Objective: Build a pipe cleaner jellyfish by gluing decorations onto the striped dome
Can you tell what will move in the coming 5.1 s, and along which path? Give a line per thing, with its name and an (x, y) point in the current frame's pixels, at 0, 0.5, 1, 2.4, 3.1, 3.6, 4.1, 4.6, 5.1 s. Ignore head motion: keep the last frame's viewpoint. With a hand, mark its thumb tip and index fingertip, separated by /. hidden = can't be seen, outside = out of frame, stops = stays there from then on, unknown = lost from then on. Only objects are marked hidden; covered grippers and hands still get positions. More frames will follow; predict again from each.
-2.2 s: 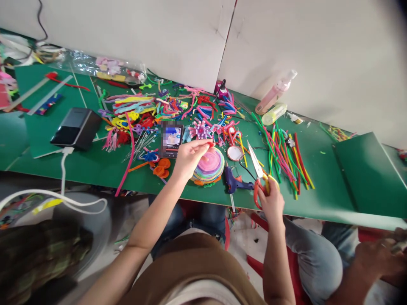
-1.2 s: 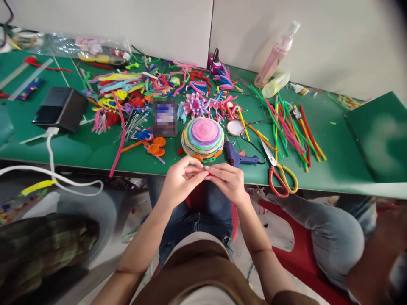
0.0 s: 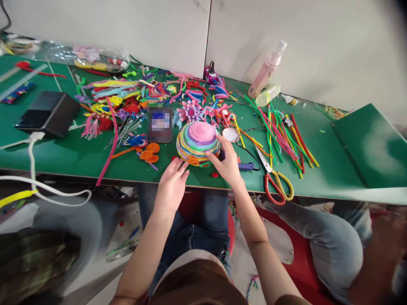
blue hot glue gun: (240, 165) (229, 162) (240, 169) (238, 167) (249, 167) (249, 167) (249, 167) (249, 167) (239, 165)
rainbow striped pipe cleaner dome: (198, 142) (192, 136) (191, 139) (193, 140) (193, 140) (192, 140) (191, 140) (193, 141) (200, 144)
small red pipe cleaner coil: (215, 175) (215, 175) (215, 175) (215, 175) (215, 175) (208, 155) (203, 152) (200, 153) (213, 159)
left hand: (183, 165)/(182, 157) (196, 152)/(193, 148) (189, 151)/(187, 140) (188, 153)/(186, 144) (188, 154)/(187, 144) (188, 154)/(186, 144) (188, 153)/(187, 144) (183, 153)/(185, 147) (191, 157)/(192, 145)
right hand: (206, 151)/(214, 133) (239, 167)/(229, 154) (234, 172)/(238, 169) (240, 169)/(238, 167) (214, 174)/(212, 174) (211, 156)/(211, 154) (208, 151)/(209, 151) (229, 147)/(236, 137) (252, 171)/(243, 163)

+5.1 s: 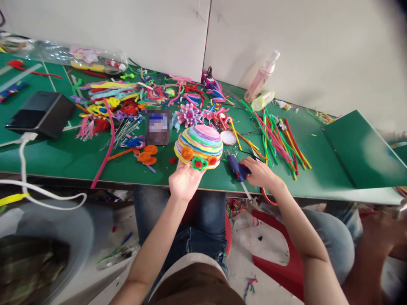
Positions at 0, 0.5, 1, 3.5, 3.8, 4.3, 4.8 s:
blue hot glue gun: (237, 168) (248, 181) (245, 184) (230, 169) (230, 169) (230, 169) (238, 163)
rainbow striped pipe cleaner dome: (199, 147) (208, 149) (208, 150) hidden (207, 145) (207, 146) (200, 151)
small red pipe cleaner coil: (212, 161) (232, 159) (231, 161) hidden hidden hidden (214, 167)
small red pipe cleaner coil: (173, 160) (173, 160) (173, 160) (212, 158) (214, 158) (210, 157) (191, 162)
left hand: (191, 159)/(191, 148) (212, 167)/(208, 162) (213, 168)/(209, 160) unknown
right hand: (249, 174)/(240, 165) (238, 183)/(245, 182) (236, 187)/(243, 187) (214, 163)/(210, 161) (220, 160)/(217, 155) (227, 150)/(233, 146) (251, 174)/(245, 162)

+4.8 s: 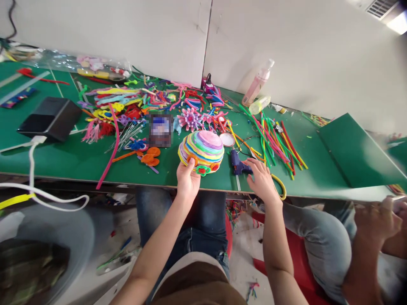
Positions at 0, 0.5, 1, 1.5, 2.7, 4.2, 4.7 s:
scissors with red and yellow handles: (268, 175) (268, 175) (268, 175) (268, 175) (268, 175) (276, 180) (307, 196)
blue hot glue gun: (237, 164) (240, 165) (245, 171) (248, 168) (254, 162) stops
pink and purple pipe cleaner tentacle bundle: (189, 119) (189, 119) (189, 119) (189, 119) (187, 116) (176, 172) (184, 168)
left hand: (194, 158)/(193, 151) (191, 165)/(183, 153) (236, 162)/(233, 161) (235, 158)/(232, 163) (199, 191)/(202, 189) (180, 175)/(169, 175) (187, 166)/(182, 164)
right hand: (250, 174)/(243, 162) (249, 172)/(242, 163) (241, 179)/(241, 170) (247, 178)/(247, 169) (189, 123)/(189, 114) (273, 182)/(277, 177) (315, 190)/(325, 192)

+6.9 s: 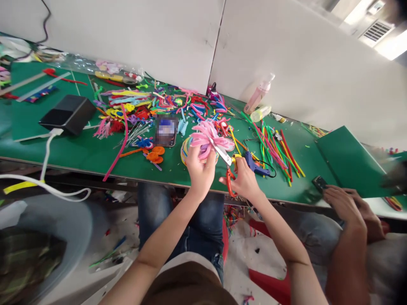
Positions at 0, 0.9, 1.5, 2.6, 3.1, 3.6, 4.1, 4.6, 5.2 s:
scissors with red and yellow handles: (229, 163) (224, 155) (226, 152) (247, 157) (278, 181) (280, 175) stops
blue hot glue gun: (252, 164) (252, 164) (252, 164) (252, 164) (252, 164) (252, 164) (250, 165) (261, 163) (227, 161)
pink and purple pipe cleaner tentacle bundle: (209, 138) (204, 134) (206, 136) (202, 137) (196, 153) (193, 159) (192, 157) (178, 159) (183, 163)
left hand: (214, 150)/(212, 147) (207, 140)/(205, 138) (210, 142)/(206, 141) (208, 143)/(202, 138) (200, 155)/(194, 151) (196, 159)/(192, 155) (178, 162)/(185, 155) (178, 164)/(175, 157) (176, 166)/(178, 164)
right hand: (219, 177)/(230, 164) (223, 160)/(227, 159) (214, 165)/(228, 149) (239, 162)/(252, 171) (272, 188)/(276, 192) (277, 183)/(282, 186) (257, 172)/(252, 161) (258, 174)/(256, 167) (232, 167)/(236, 169)

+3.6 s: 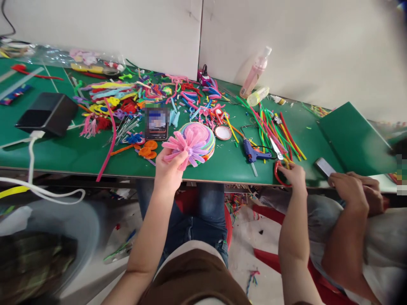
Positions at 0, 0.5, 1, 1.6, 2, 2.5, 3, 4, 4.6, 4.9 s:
blue hot glue gun: (251, 152) (247, 152) (256, 148) (216, 147) (187, 160) (189, 158) (188, 161) (185, 164) (164, 155) (175, 159)
pink and purple pipe cleaner tentacle bundle: (185, 149) (183, 147) (168, 150) (174, 155) (176, 156) (178, 157) (178, 158) (175, 158) stops
left hand: (187, 150)/(183, 145) (168, 154)/(175, 146) (168, 157)/(165, 149) (166, 158)/(170, 156) (164, 157)/(173, 155) (166, 157)/(175, 155) (173, 162)/(179, 160) (170, 162)/(176, 161) (170, 159)/(178, 158) (162, 156)/(170, 155)
right hand: (279, 168)/(284, 170) (257, 158)/(252, 147) (258, 161)/(255, 154) (229, 155)/(234, 157) (210, 167)/(222, 172) (218, 170)/(229, 175) (218, 171)/(229, 176) (216, 170)/(222, 174) (218, 164)/(230, 169) (216, 167)/(226, 172)

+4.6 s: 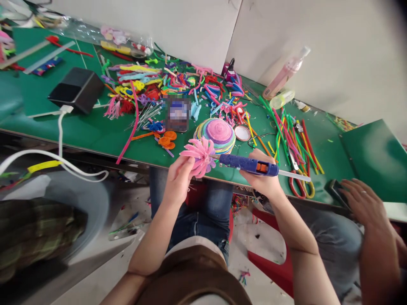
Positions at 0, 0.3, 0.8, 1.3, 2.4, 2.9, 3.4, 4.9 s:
blue hot glue gun: (249, 165) (252, 169) (249, 166) (249, 172) (248, 174) (255, 174) (255, 173) (264, 170)
pink and purple pipe cleaner tentacle bundle: (200, 157) (199, 156) (199, 157) (199, 157) (199, 155) (204, 158) (205, 160) (186, 149)
left hand: (196, 155)/(201, 154) (189, 151)/(194, 150) (193, 154)/(198, 151) (192, 154)/(197, 151) (192, 155)/(195, 152) (196, 156)/(198, 154) (187, 156)/(196, 152) (180, 164)/(187, 146)
right hand: (240, 167)/(254, 175) (239, 169)/(249, 176) (238, 167)/(251, 176) (241, 170)/(253, 179) (243, 173)/(250, 180) (246, 175)/(248, 175) (249, 173)/(253, 179) (250, 168)/(254, 167)

